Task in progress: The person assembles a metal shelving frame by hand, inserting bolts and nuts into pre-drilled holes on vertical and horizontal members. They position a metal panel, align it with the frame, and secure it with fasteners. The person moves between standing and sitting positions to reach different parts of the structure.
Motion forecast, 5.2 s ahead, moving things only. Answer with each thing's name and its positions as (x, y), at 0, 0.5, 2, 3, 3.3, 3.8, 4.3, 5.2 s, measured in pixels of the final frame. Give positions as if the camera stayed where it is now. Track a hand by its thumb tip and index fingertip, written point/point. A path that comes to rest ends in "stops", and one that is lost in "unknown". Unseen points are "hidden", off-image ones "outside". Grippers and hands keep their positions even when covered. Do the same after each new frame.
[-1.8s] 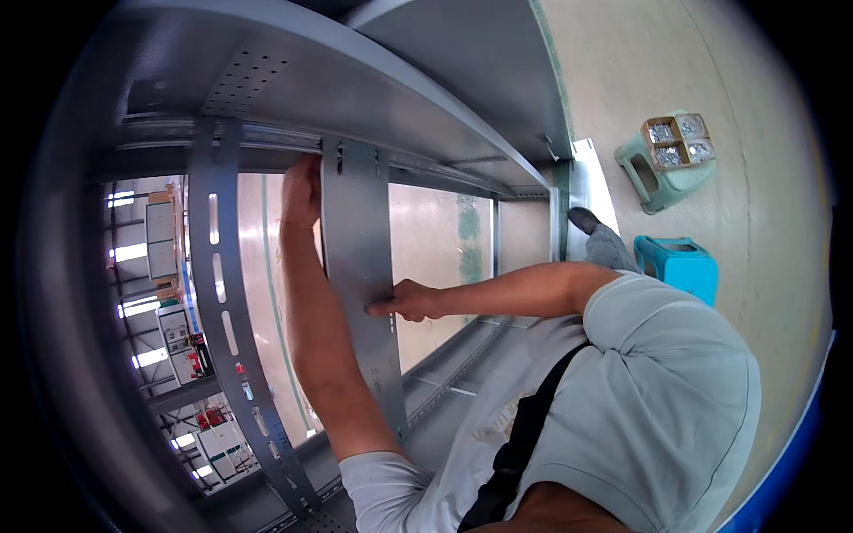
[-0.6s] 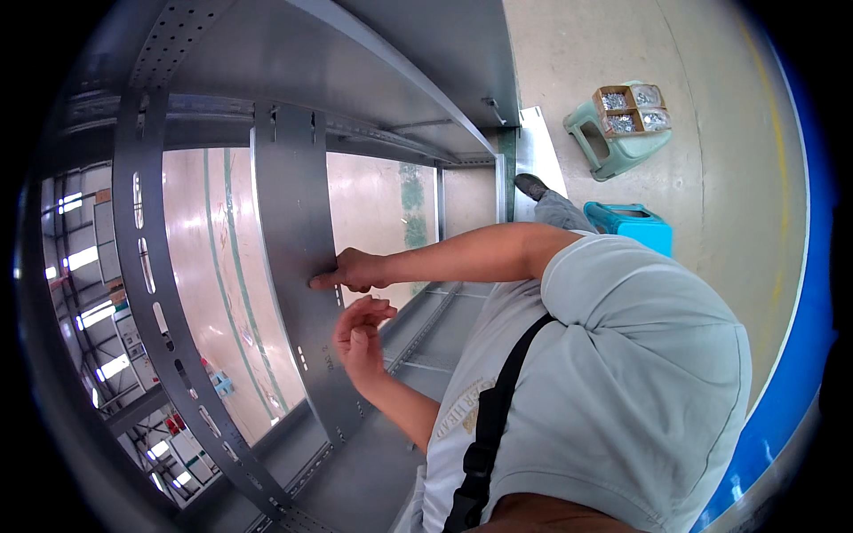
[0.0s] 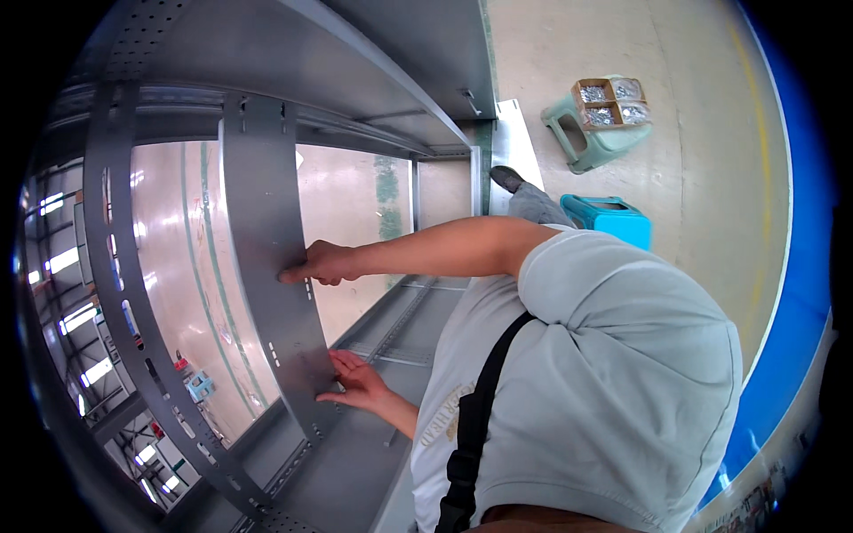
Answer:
wide grey metal panel: (271, 273) (261, 276) (291, 265) stops
small silver bolt with nut: hidden hidden (358, 158) (372, 224) (371, 226) (348, 232) (355, 230) (341, 218)
left hand: (318, 397)/(320, 359) (318, 398)/(322, 360) (332, 374)/(330, 354) (371, 235)/(361, 225) (368, 239)/(361, 229) (352, 244)/(344, 232) (353, 233)/(352, 212) (336, 228)/(334, 211)
right hand: (284, 281)/(313, 277) (310, 254)/(327, 276) (357, 151)/(341, 153) (360, 185)/(341, 219) (356, 187)/(339, 221) (352, 224)/(366, 245) (360, 219)/(364, 227) (349, 217)/(348, 228)

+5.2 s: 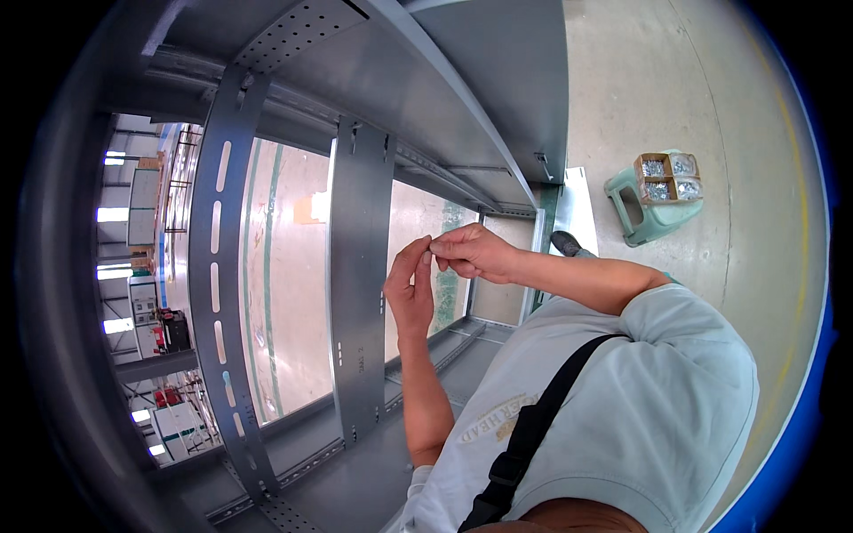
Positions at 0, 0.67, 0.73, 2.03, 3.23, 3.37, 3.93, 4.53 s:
small silver bolt with nut: (431, 247) (431, 229) (428, 225) (360, 129) (357, 128) (356, 129) (356, 130) hidden
left hand: (424, 254)/(425, 239) (430, 241)/(430, 221) (425, 235)/(423, 215) (356, 128)/(353, 144) stops
right hand: (438, 247)/(434, 257) (436, 233)/(438, 234) (431, 225)/(433, 226) (365, 125)/(361, 122) (364, 130)/(360, 124) (366, 130)/(361, 125) (362, 130)/(363, 119) (406, 165)/(405, 163)

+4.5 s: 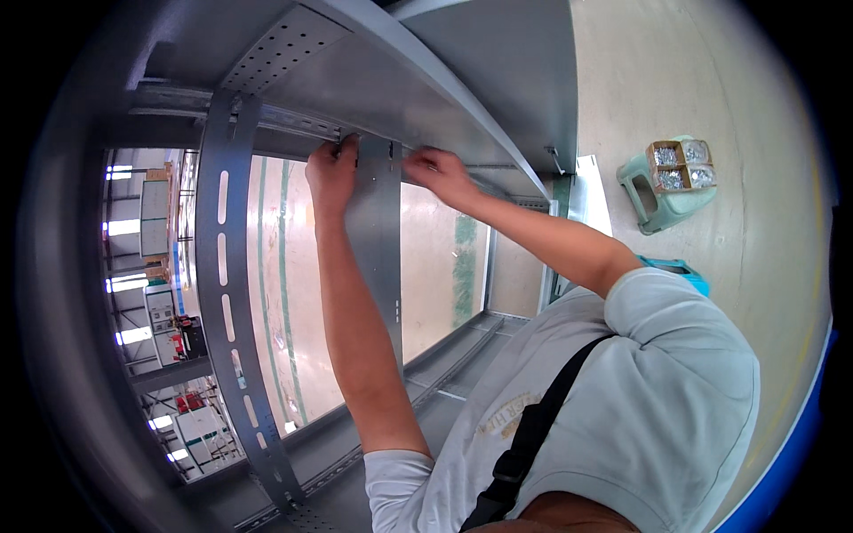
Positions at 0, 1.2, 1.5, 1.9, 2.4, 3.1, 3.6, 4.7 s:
left hand: (355, 132)/(351, 148) (353, 126)/(352, 144) (355, 128)/(354, 144) (353, 129)/(353, 142) (349, 126)/(352, 139) (348, 125)/(352, 139) (348, 127)/(352, 141) (336, 125)/(333, 118)
right hand: (413, 167)/(412, 165) (514, 221)/(515, 227) (440, 174)/(433, 179) (368, 139)/(368, 130) (368, 133)/(365, 122) (372, 135)/(370, 128) (379, 153)/(381, 139) (600, 260)/(603, 256)

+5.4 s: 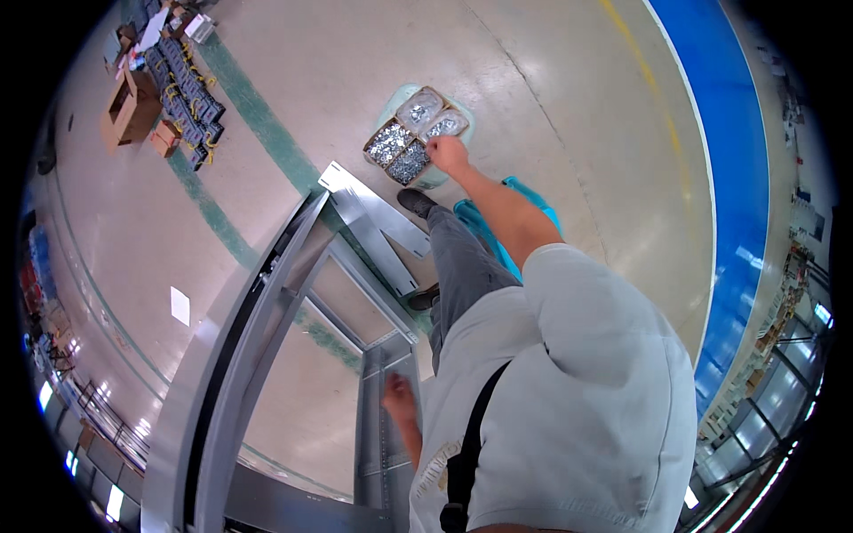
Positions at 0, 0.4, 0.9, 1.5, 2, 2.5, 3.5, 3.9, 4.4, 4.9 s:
cardboard tray of fasteners: (414, 135) (404, 129) (405, 145) (409, 144) (401, 159) stops
small silver bolt with nut: hidden hidden hidden hidden hidden (328, 400) (380, 492) (388, 493) (391, 490) (386, 485)
left hand: (397, 380)/(391, 376) (410, 370)/(405, 366) (410, 357)/(404, 357) (436, 359)/(429, 360) (421, 360)/(413, 360) (337, 412)/(307, 405) (387, 485)/(374, 490) (392, 484)/(382, 489) (396, 485)/(387, 490) (392, 479)/(382, 483)
right hand: (430, 148)/(430, 147) (422, 117)/(423, 116) (433, 114)/(436, 108) (434, 110)/(438, 103) (440, 106)/(444, 99) (325, 388)/(332, 392) (375, 498)/(375, 493) (384, 500)/(380, 497) (382, 496)/(389, 484) (382, 496)/(384, 481)

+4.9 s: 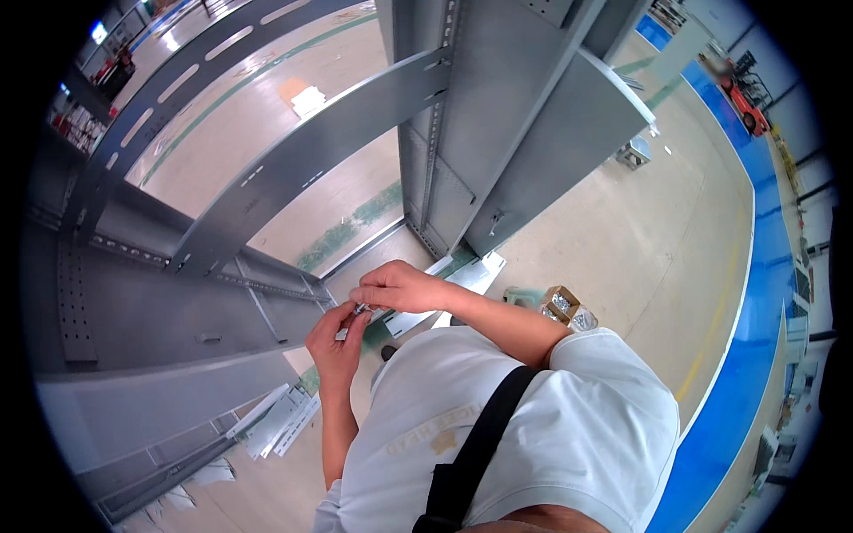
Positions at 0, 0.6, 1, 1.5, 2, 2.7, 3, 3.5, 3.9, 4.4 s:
small silver bolt with nut: (360, 308) (361, 315) (367, 309) (367, 307) (364, 309) (354, 286) (344, 293) (346, 294) (235, 228) hidden
left hand: (362, 316)/(352, 303) (367, 322)/(356, 310) (373, 319)/(362, 306) (372, 317)/(360, 301) (368, 317)/(356, 302) (290, 285)/(293, 280) (264, 263)/(265, 258) (255, 236)/(253, 225) (238, 236)/(234, 226) (246, 228)/(241, 222)
right hand: (358, 300)/(371, 305) (367, 305)/(376, 308) (373, 305)/(375, 303) (371, 303)/(377, 306) (369, 305)/(371, 304) (358, 283)/(355, 279) (349, 292)/(347, 288) (349, 290)/(346, 286) (239, 229)/(234, 222) (173, 232)/(172, 235)

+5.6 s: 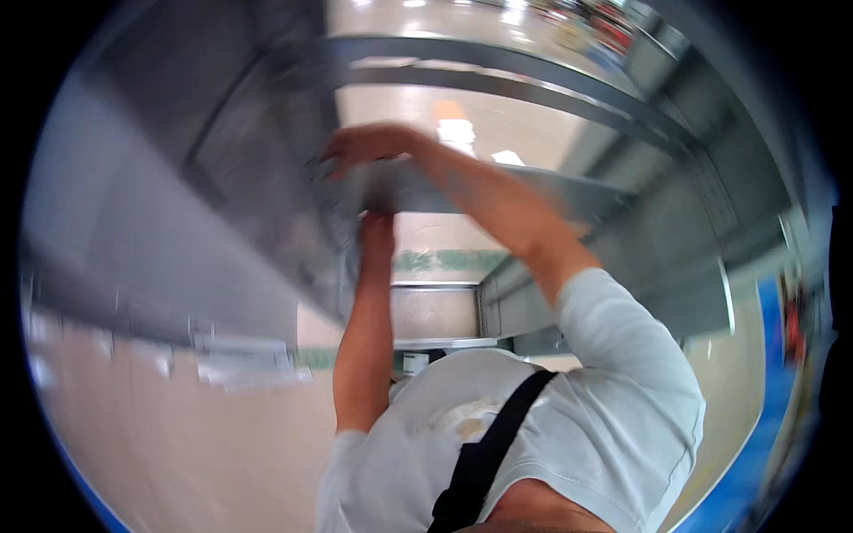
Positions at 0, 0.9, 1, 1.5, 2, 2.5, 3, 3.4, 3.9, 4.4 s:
small silver bolt with nut: hidden (323, 166) (320, 165) (328, 161) (325, 164) (312, 173) (314, 176) stops
left hand: (376, 212)/(382, 210) (372, 223)/(374, 220) (371, 233)/(375, 229) (359, 257)/(364, 251) (326, 196)/(328, 192) (312, 186)/(311, 186) (309, 187)/(311, 179) (310, 189)/(312, 184) (313, 186)/(316, 183) (309, 188)/(304, 185)

